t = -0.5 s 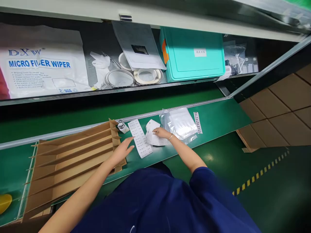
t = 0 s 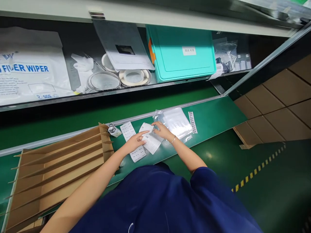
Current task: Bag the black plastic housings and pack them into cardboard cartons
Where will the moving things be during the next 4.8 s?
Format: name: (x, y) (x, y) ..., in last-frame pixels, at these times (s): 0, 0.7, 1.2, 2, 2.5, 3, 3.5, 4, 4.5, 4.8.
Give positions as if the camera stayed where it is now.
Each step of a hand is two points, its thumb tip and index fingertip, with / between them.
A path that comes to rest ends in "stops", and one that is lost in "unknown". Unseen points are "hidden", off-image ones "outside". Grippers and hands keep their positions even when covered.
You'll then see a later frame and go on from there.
long strip of printed labels: (132, 140) (132, 140) (132, 140) (134, 143) (135, 142) (135, 148) (137, 148) (138, 148) (146, 144) (146, 144)
white label with fine print: hidden (158, 135) (139, 139) (93, 180) (95, 147) (105, 143) (105, 147) (103, 142) (109, 135) (103, 147)
white label with bold print: hidden hidden hidden hidden hidden hidden hidden (136, 136) (149, 126) (136, 120)
left hand: (147, 141)/(150, 134) (156, 138)/(155, 136) unknown
right hand: (153, 131)/(150, 130) (159, 130)/(160, 132) (138, 131)/(140, 131) (127, 123)/(129, 123) (135, 131)/(136, 132) (135, 134)/(135, 133) (135, 134)/(137, 134) (138, 139)/(138, 141) (159, 126)/(157, 127) (145, 126)/(141, 126)

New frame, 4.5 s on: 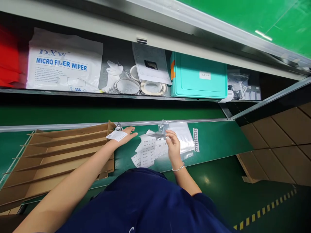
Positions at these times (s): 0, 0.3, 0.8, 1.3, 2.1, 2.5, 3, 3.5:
white label with fine print: (117, 135) (110, 146) (47, 201) hidden hidden hidden hidden outside
white label with bold print: (156, 135) (146, 126) (88, 158) hidden hidden hidden outside outside
left hand: (138, 133)/(137, 133) (135, 133)/(136, 135) (85, 165)/(85, 170) unknown
right hand: (166, 137)/(163, 137) (153, 134)/(148, 133) (109, 159)/(106, 158) outside unknown

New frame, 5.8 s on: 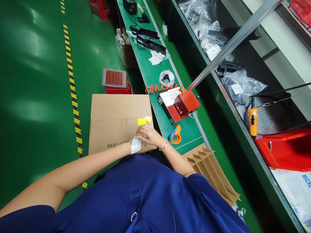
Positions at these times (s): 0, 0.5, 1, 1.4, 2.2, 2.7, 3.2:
white label with fine print: (136, 145) (139, 151) (147, 134) (146, 129) (145, 121) stops
right hand: (136, 138)/(137, 138) (145, 145)/(143, 146) (157, 130)/(155, 132) (154, 126)/(154, 129) (151, 120)/(151, 123) stops

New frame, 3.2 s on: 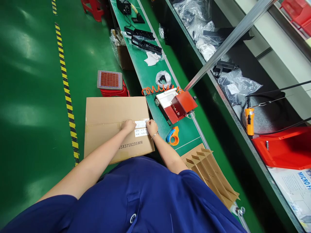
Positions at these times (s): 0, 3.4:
left hand: (137, 124)/(133, 126) (108, 158)/(108, 159)
right hand: (148, 122)/(148, 124) (110, 152)/(119, 151)

